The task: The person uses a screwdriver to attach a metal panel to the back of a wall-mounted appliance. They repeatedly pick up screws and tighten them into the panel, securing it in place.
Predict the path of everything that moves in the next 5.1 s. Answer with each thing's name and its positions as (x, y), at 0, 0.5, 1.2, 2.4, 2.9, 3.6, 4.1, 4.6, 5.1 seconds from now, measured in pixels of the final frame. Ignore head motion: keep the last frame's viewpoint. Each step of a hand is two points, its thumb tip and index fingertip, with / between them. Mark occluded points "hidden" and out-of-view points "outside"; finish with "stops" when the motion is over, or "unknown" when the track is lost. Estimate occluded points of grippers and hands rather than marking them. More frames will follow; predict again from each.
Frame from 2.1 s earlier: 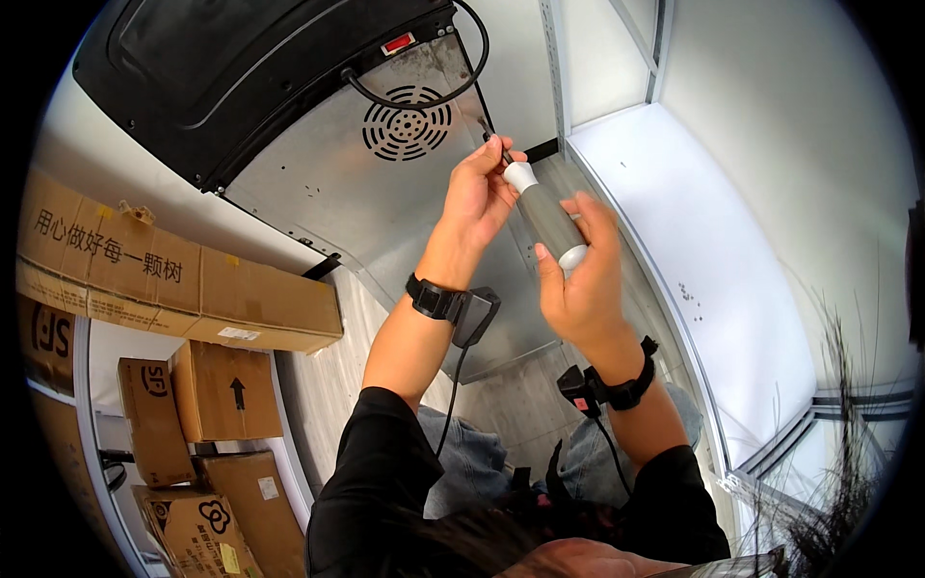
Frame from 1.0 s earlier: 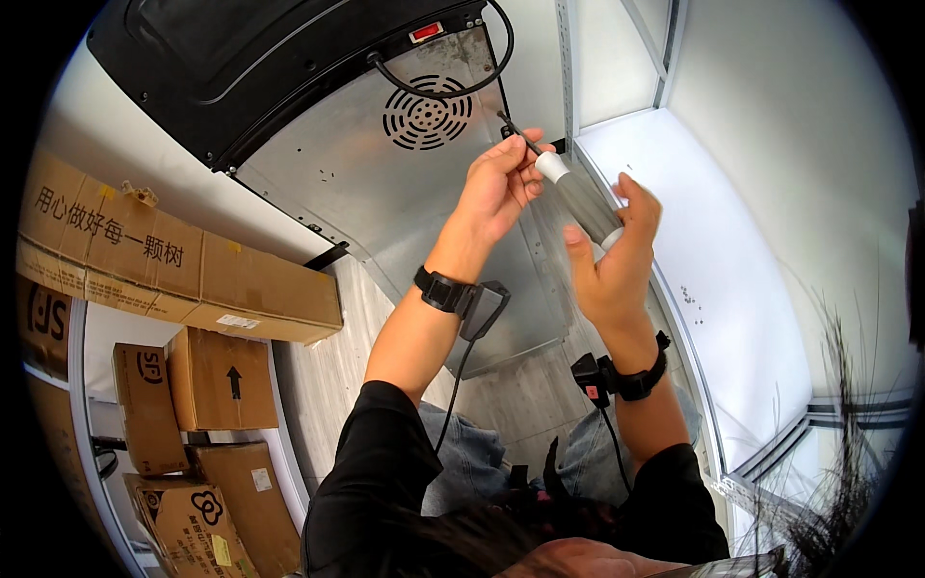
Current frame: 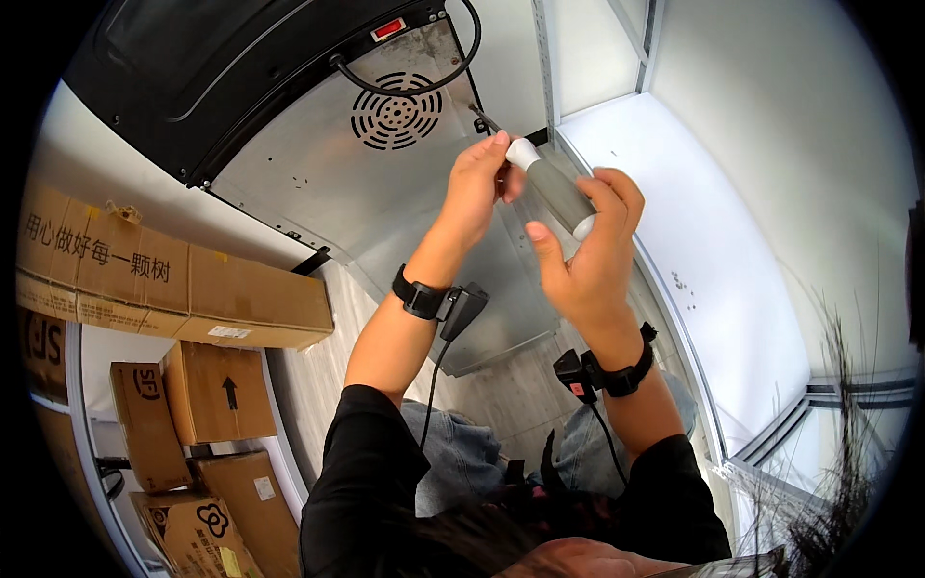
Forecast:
gray and white screwdriver: (541, 172) (537, 175) (644, 189) (725, 256) (624, 233) (507, 261) (443, 301) (346, 315) (312, 304)
small metal screw: hidden hidden hidden hidden (541, 205) (421, 265) (368, 309) (344, 231) (319, 210)
left hand: (503, 133)/(526, 153) (490, 126)/(511, 133) (581, 182)/(580, 184) (668, 272)/(668, 271) (531, 204)/(538, 205) (417, 264)/(418, 263) (364, 308)/(367, 308) (337, 235)/(350, 224) (317, 215)/(328, 214)
right hand: (549, 210)/(590, 168) (536, 220)/(571, 180) (664, 210)/(679, 206) (736, 274)/(741, 264) (656, 241)/(649, 230) (547, 253)/(536, 246) (475, 293)/(467, 283) (375, 352)/(366, 333) (333, 340)/(323, 323)

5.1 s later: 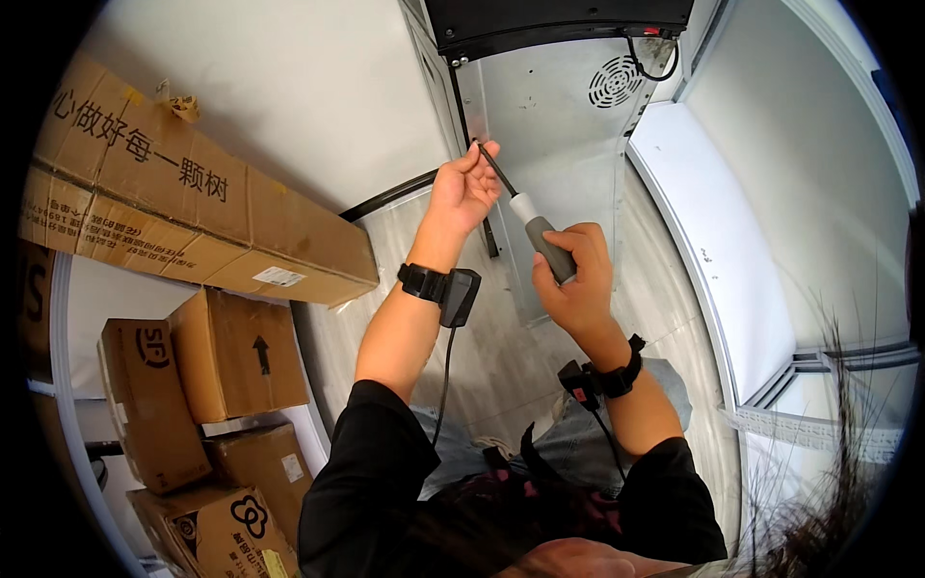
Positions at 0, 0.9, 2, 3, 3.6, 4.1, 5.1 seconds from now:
left hand: (471, 145)/(486, 145) (471, 142)/(488, 142) (481, 147)/(497, 153) (487, 155)/(499, 157) (490, 156)/(502, 158) (494, 153)/(503, 158) (499, 158)/(506, 153)
right hand: (544, 255)/(553, 234) (531, 258)/(542, 236) (528, 252)/(554, 222) (523, 262)/(543, 228) (529, 256)/(545, 232) stops

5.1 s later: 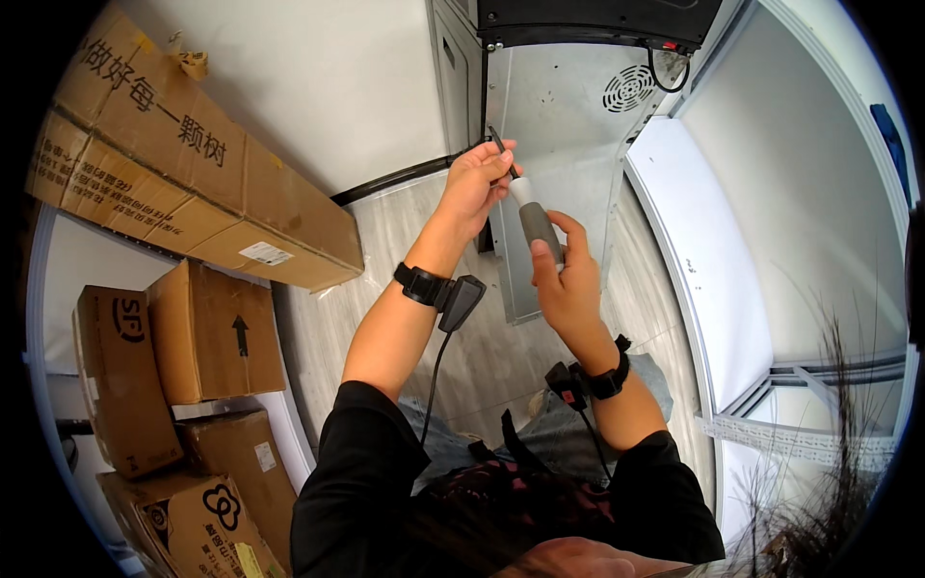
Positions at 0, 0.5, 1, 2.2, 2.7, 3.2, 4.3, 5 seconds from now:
gray and white screwdriver: (528, 207) (532, 205) (526, 213) (692, 250) (737, 271) (733, 266) (604, 273) (578, 249)
small metal screw: hidden hidden hidden hidden hidden hidden (529, 259) (505, 203)
left hand: (509, 150)/(515, 146) (510, 147)/(515, 146) (499, 143)/(506, 132) (642, 235)/(642, 239) (679, 273)/(677, 266) (685, 261)/(682, 262) (524, 257)/(530, 258) (501, 196)/(509, 201)
right hand: (534, 244)/(551, 219) (533, 239)/(556, 216) (529, 251)/(552, 223) (698, 265)/(699, 257) (739, 284)/(740, 279) (735, 279)/(736, 273) (620, 280)/(614, 267) (598, 255)/(592, 250)

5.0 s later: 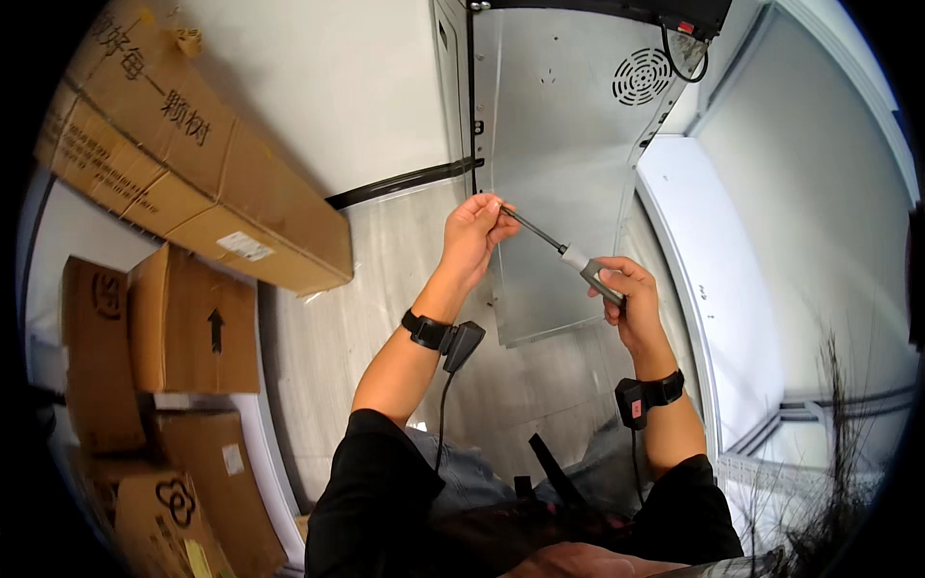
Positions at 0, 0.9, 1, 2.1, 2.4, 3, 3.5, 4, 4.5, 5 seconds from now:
gray and white screwdriver: (581, 263) (531, 239) (529, 238) (509, 236) (514, 234) (516, 230) (513, 233) (514, 229) (517, 228) (510, 229)
small metal screw: (500, 207) (479, 155) (477, 154) (489, 156) stops
left hand: (495, 198)/(505, 204) (471, 155)/(485, 156) (471, 155)/(484, 156) (476, 163)/(490, 166) (479, 163)/(494, 170) (482, 164)/(498, 171) (482, 169)/(498, 174) stops
right hand: (604, 271)/(597, 265) (540, 283)/(546, 253) (539, 282)/(545, 252) (505, 282)/(523, 255) (508, 285)/(532, 254) (514, 280)/(527, 255) (511, 281)/(534, 252) (508, 280)/(530, 255) (509, 274)/(542, 246) (506, 268)/(537, 245)

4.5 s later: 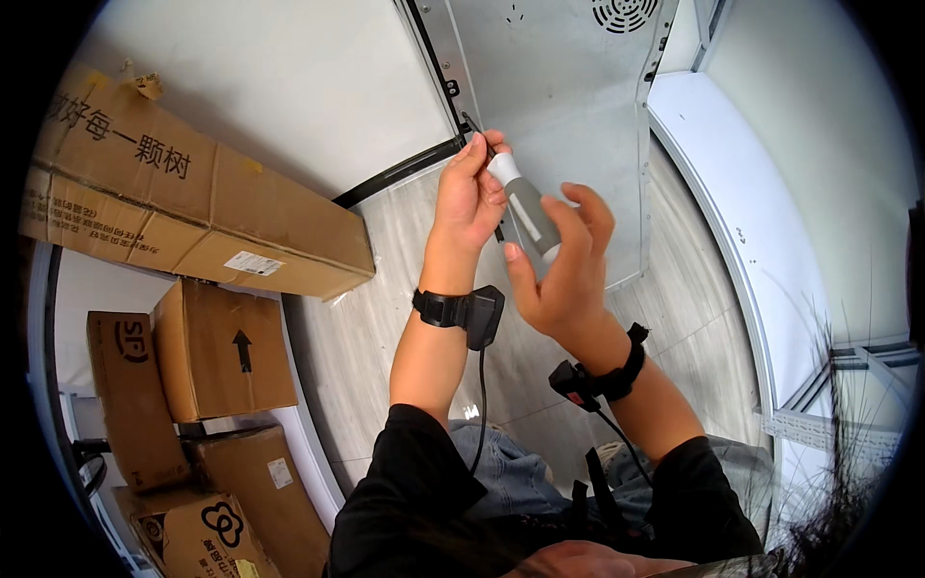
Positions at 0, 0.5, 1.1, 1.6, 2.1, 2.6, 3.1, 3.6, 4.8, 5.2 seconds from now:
gray and white screwdriver: (516, 188) (508, 191) (512, 184) (519, 186) (520, 185) (524, 183) (542, 190) (685, 214) (795, 257) (777, 252)
left hand: (472, 133)/(495, 142) (471, 136)/(489, 141) (479, 137)/(495, 146) (478, 137)/(496, 143) (474, 130)/(497, 138) (477, 136)/(503, 128) (485, 136)/(499, 131) (639, 162)/(643, 162) (736, 263)/(729, 259) (723, 205)/(724, 212)
right hand: (514, 242)/(541, 202) (508, 236)/(536, 202) (509, 241)/(544, 196) (522, 239)/(556, 188) (525, 236)/(558, 185) (535, 223)/(559, 193) (571, 226)/(583, 206) (706, 244)/(715, 232) (796, 272)/(795, 272) (780, 271)/(780, 265)

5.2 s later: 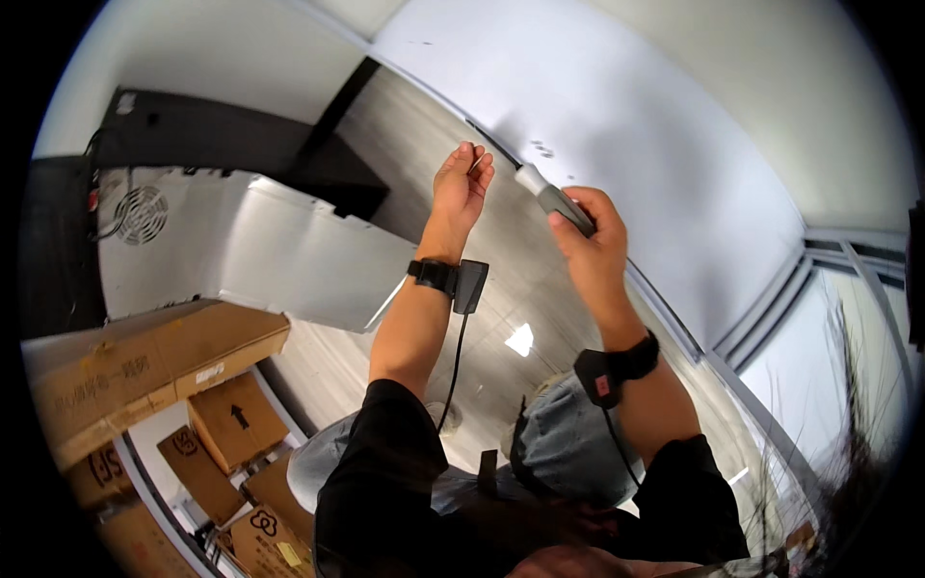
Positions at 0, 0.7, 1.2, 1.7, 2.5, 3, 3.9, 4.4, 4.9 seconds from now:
gray and white screwdriver: (539, 188) (402, 243) (351, 253) (274, 250) (251, 222) (261, 211) (253, 213) (251, 216) (258, 208)
small metal screw: hidden (323, 203) (289, 220) (253, 210) (228, 158) (190, 194) (181, 208) (182, 208) (192, 195)
left hand: (466, 145)/(475, 150) (312, 197)/(320, 200) (280, 215)/(288, 216) (247, 208)/(253, 206) (231, 166)/(238, 154) (228, 172)/(236, 161) (229, 170)/(242, 166) stops
right hand: (552, 218)/(562, 201) (424, 260)/(426, 239) (367, 261)/(371, 248) (289, 267)/(287, 245) (275, 246)/(260, 230) (263, 246)/(248, 230) (247, 256)/(246, 227) (247, 257)/(244, 227) (261, 248)/(266, 208)

